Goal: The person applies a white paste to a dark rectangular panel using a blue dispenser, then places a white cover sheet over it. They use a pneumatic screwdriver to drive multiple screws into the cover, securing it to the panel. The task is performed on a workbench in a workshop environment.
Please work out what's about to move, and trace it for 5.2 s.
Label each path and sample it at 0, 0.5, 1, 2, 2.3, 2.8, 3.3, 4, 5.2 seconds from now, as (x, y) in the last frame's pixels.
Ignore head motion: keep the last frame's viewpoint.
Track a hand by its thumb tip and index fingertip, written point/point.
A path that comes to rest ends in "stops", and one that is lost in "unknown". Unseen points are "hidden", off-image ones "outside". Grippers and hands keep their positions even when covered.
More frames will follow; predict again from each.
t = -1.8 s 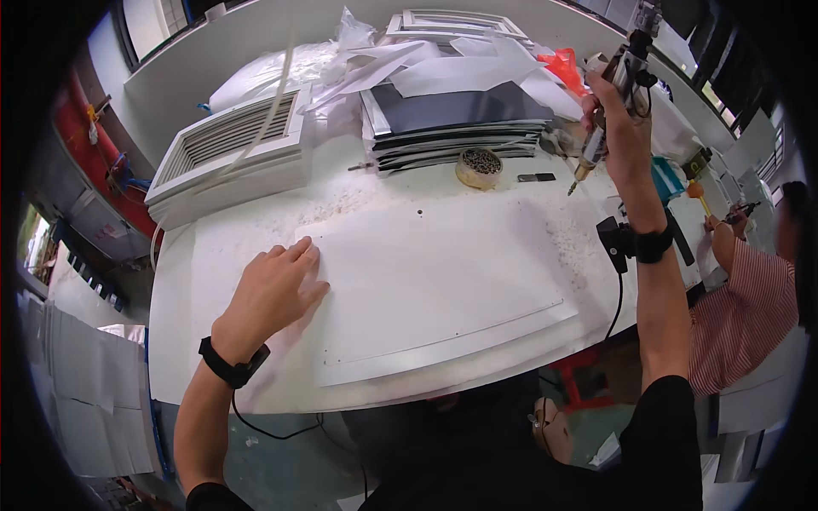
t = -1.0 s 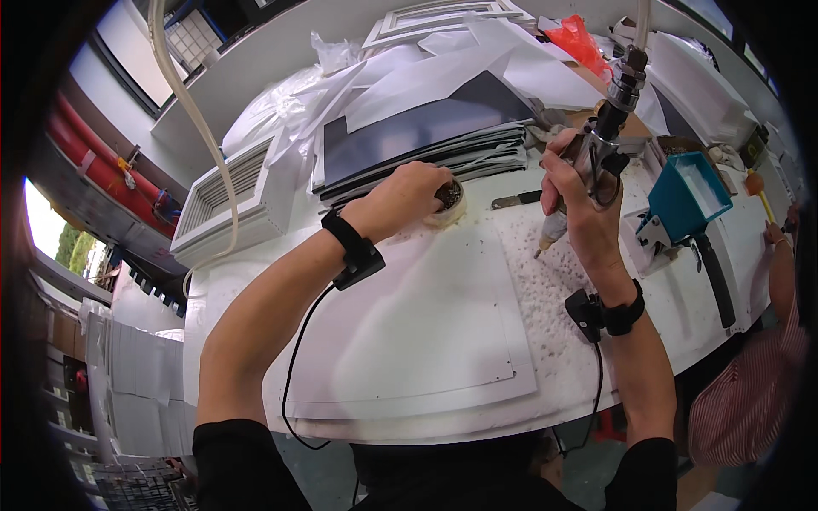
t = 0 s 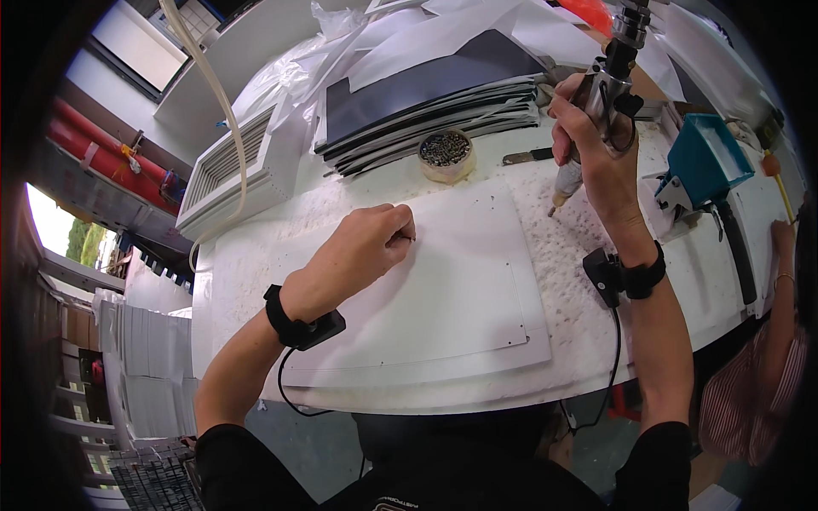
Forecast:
pneumatic screwdriver: (601, 105) (600, 107) (646, 135) (596, 258) (599, 266) (594, 281) (586, 299) (570, 305) (625, 214)
handful of small screws: (409, 235) (396, 250) stops
small screw: hidden hidden (410, 282) (488, 327) (503, 326) (518, 333) (518, 335) (503, 344) (507, 343)
left hand: (404, 240)/(404, 234) (382, 250)/(385, 244) (400, 295)/(397, 292) (463, 342)/(465, 340) (481, 344)/(478, 336) (497, 341)/(506, 335) (487, 356)/(506, 336) (484, 364)/(503, 334) (382, 235)/(377, 228)
right hand: (557, 101)/(553, 97) (559, 104)/(555, 96) (620, 93)/(614, 85) (613, 177)/(576, 143) (607, 198)/(572, 149) (529, 276)/(543, 227) (502, 307)/(527, 258) (485, 329)/(503, 290) (600, 170)/(584, 133)

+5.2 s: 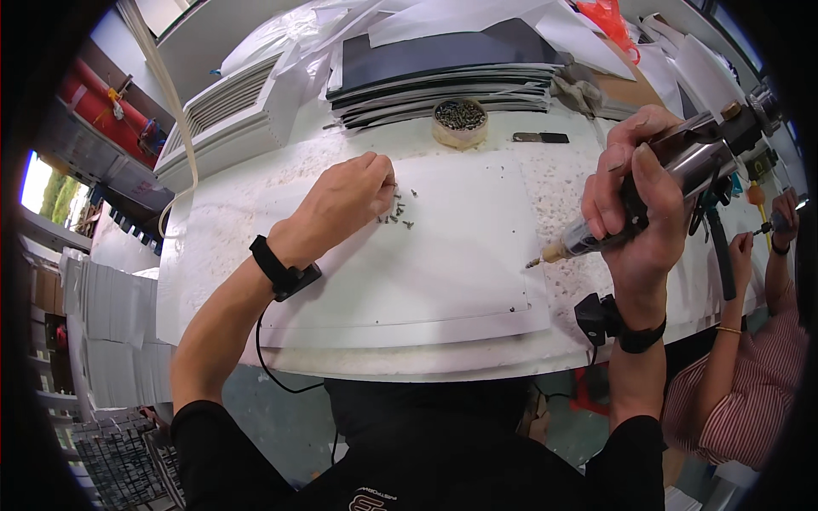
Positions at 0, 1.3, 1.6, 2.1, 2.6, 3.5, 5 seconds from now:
pneumatic screwdriver: (658, 185) (600, 150) (571, 94) (547, 66) (547, 72) (548, 75) (567, 113)
small screw: hidden (462, 240) (476, 200) (490, 161) (487, 162) (490, 162) (485, 167)
left hand: (384, 190)/(381, 183) (455, 246)/(448, 229) (471, 208)/(468, 191) (476, 167)/(482, 157) (476, 172)/(480, 160) (478, 171)/(483, 160) (394, 211)/(402, 193)
right hand: (645, 145)/(629, 115) (636, 77)/(598, 65) (575, 21)/(546, 34) (507, 24)/(507, 33) (512, 29)/(513, 43) (521, 31)/(520, 54) (587, 44)/(553, 48)

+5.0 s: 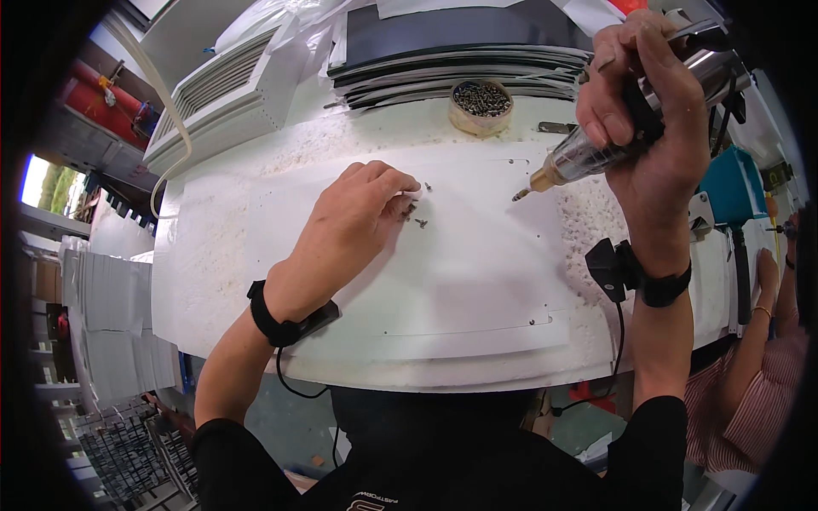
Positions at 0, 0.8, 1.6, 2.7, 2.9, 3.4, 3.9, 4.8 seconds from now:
pneumatic screwdriver: (633, 125) (623, 215) (201, 336) (155, 326) (150, 321) (148, 333) (134, 353) (411, 95)
small screw: hidden (391, 199) (352, 319) (320, 292) (319, 281) (302, 310) (251, 342) (266, 334)
left hand: (402, 207)/(412, 187) (367, 228)/(367, 216) (283, 355)/(279, 334) (257, 333)/(244, 319) (259, 324)/(252, 308) (270, 335)/(260, 318) (284, 348)/(263, 324) (372, 216)/(379, 203)
right hand: (667, 48)/(622, 42) (690, 130)/(641, 111) (124, 275)/(133, 289) (93, 279)/(99, 294) (109, 288)/(126, 293) (112, 308)/(138, 307) (111, 340)/(135, 335) outside

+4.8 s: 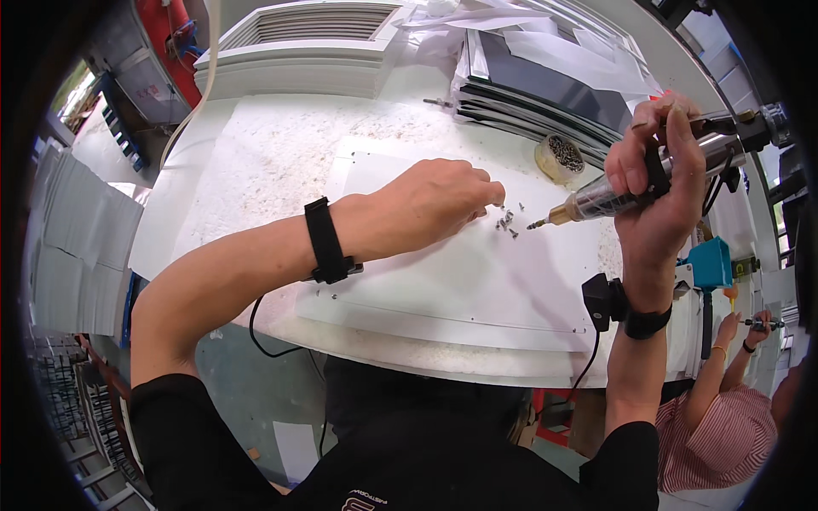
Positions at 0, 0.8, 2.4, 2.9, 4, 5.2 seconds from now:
pneumatic screwdriver: (654, 172) (655, 175) (573, 115) (481, 59) (382, 66) (476, 87)
small screw: hidden hidden (445, 225) (410, 190) (368, 154) (418, 169)
left hand: (484, 213)/(491, 205) (485, 200)/(483, 195) (428, 210)/(421, 196) (388, 181)/(382, 167) (350, 185)/(359, 154) (408, 228)/(416, 207)
right hand: (684, 115)/(657, 112) (681, 128)/(657, 124) (637, 46)/(595, 36) outside (340, 19)/(346, 29) (464, 15)/(452, 37)

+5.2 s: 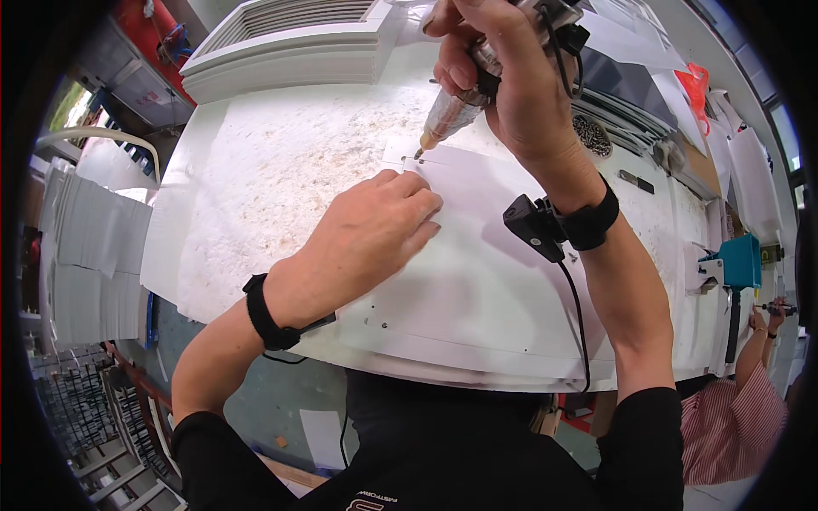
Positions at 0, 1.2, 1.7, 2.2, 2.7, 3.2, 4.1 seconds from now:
pneumatic screwdriver: (486, 70) (720, 248) (721, 253) (720, 279) (617, 158) (574, 143) (437, 62)
small screw: hidden hidden hidden hidden (410, 248) (411, 244) (401, 170)
left hand: (420, 229)/(428, 204) (553, 245)/(557, 237) (554, 248)/(554, 239) (500, 251)/(495, 244) (405, 247)/(406, 235) (403, 246)/(406, 222) (395, 179)/(404, 158)
right hand: outside/(449, 9) (721, 214)/(702, 217) (722, 222)/(706, 204) (771, 237)/(752, 207) (672, 35)/(591, 9) (662, 28)/(580, 1) outside/(384, 1)

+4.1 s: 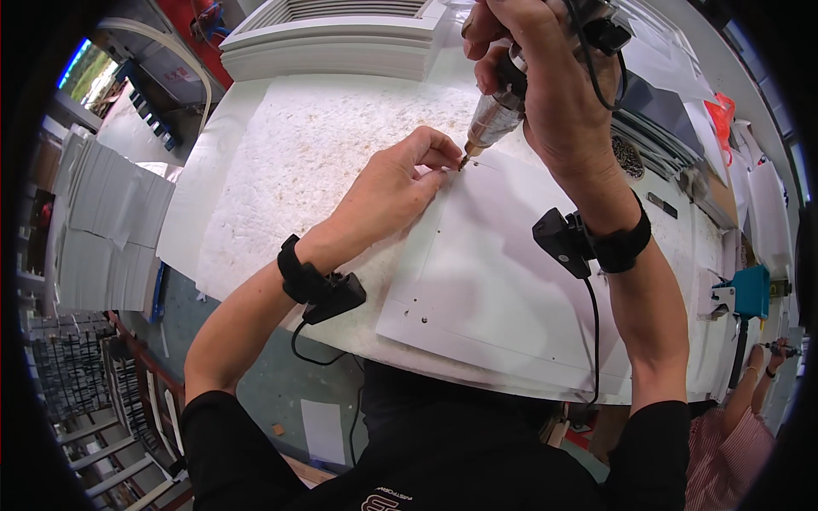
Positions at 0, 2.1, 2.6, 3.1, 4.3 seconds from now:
pneumatic screwdriver: (527, 70) (743, 167) (778, 246) (773, 269) (725, 261)
white covered panel: (537, 275) (560, 295) (541, 274) (534, 253) (534, 253)
small screw: (460, 167) (579, 188) stops
left hand: (443, 176)/(453, 157) (503, 397)/(554, 340) (479, 360)/(513, 295) (569, 239)/(576, 219) (479, 296)/(473, 290)

